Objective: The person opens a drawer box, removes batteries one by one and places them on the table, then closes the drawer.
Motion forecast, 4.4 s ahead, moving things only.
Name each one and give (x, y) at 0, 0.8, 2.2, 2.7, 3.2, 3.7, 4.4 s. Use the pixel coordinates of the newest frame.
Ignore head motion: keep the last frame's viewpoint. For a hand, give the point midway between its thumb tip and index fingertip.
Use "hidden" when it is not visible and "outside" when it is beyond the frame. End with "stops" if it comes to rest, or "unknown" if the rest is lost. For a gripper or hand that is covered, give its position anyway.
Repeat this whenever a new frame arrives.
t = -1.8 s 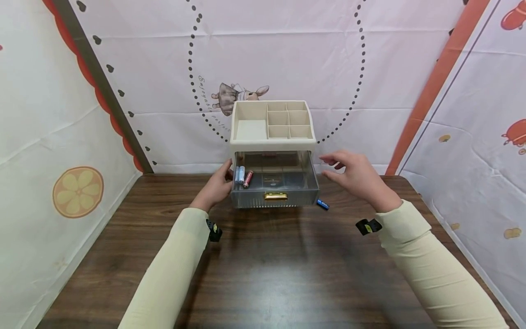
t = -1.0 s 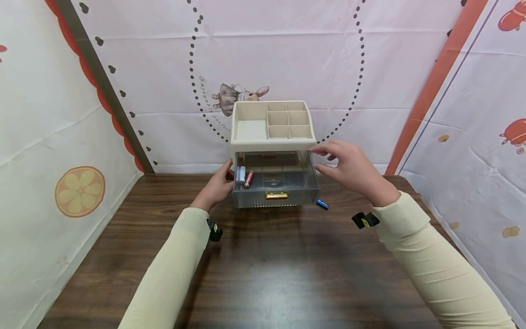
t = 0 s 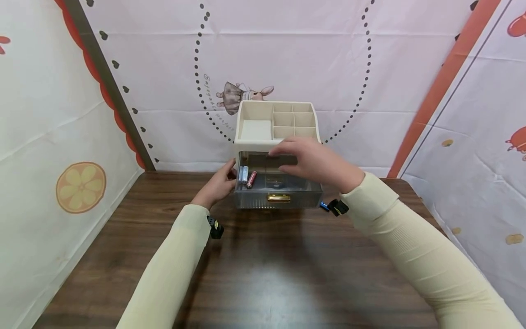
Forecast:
red battery: (251, 179) (251, 179) hidden (257, 181) (261, 172) (270, 165) (290, 159)
right hand: (271, 164) (254, 171) (251, 188) (252, 187) (258, 177) (266, 170) (284, 165)

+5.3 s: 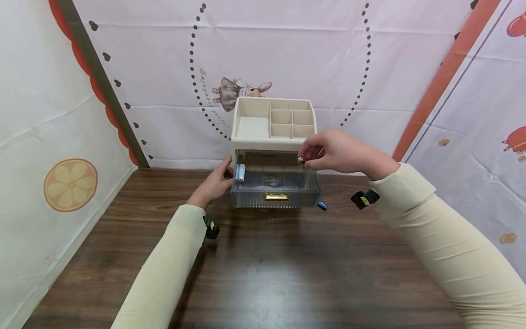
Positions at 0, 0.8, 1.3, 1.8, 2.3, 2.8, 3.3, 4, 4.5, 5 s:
red battery: (306, 157) (324, 159) (329, 164) (332, 172) (334, 177) (335, 179) (333, 185) (329, 190) (328, 194) (326, 198)
right hand: (301, 162) (321, 162) (326, 168) (328, 176) (329, 180) (331, 183) (329, 187) (326, 193) (325, 196) (323, 199)

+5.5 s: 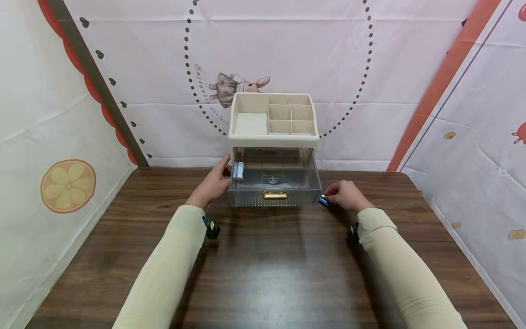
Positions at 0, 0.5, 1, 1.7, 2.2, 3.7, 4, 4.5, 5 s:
right hand: (325, 198) (325, 198) (327, 197) (330, 189) (330, 185) (321, 176) (320, 175) (316, 172) (315, 170)

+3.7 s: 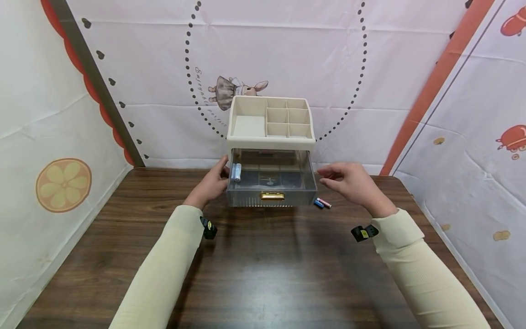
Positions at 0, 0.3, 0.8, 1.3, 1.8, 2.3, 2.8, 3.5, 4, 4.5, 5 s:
right hand: (317, 177) (316, 176) (313, 174) (312, 171) (305, 169) (293, 164) (275, 163) (258, 164) (249, 164) (240, 167) (234, 171)

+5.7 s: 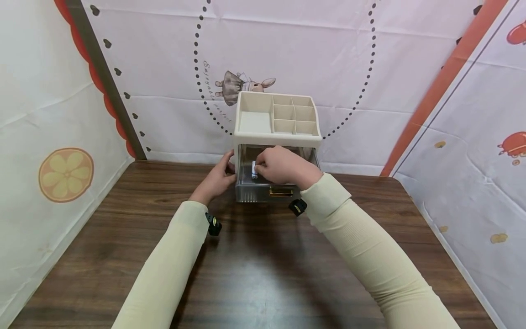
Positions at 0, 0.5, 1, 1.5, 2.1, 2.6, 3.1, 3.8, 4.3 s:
pale blue battery: (254, 168) (265, 168) (265, 172) (267, 174) (268, 172) (275, 167) (285, 164) (299, 163) (304, 163)
right hand: (253, 172) (265, 175) (265, 171) (268, 173) (269, 172) (276, 168) (284, 166) (299, 165) (305, 165)

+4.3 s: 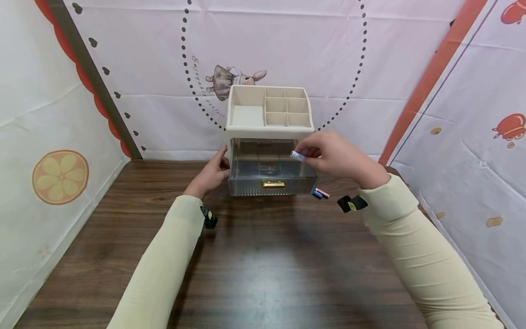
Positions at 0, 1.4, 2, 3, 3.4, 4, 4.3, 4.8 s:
pale blue battery: (298, 156) (320, 157) (328, 162) (332, 171) (334, 176) (334, 181) (334, 183) (332, 187)
right hand: (296, 158) (319, 160) (327, 164) (332, 174) (333, 178) (333, 183) (333, 185) (332, 188)

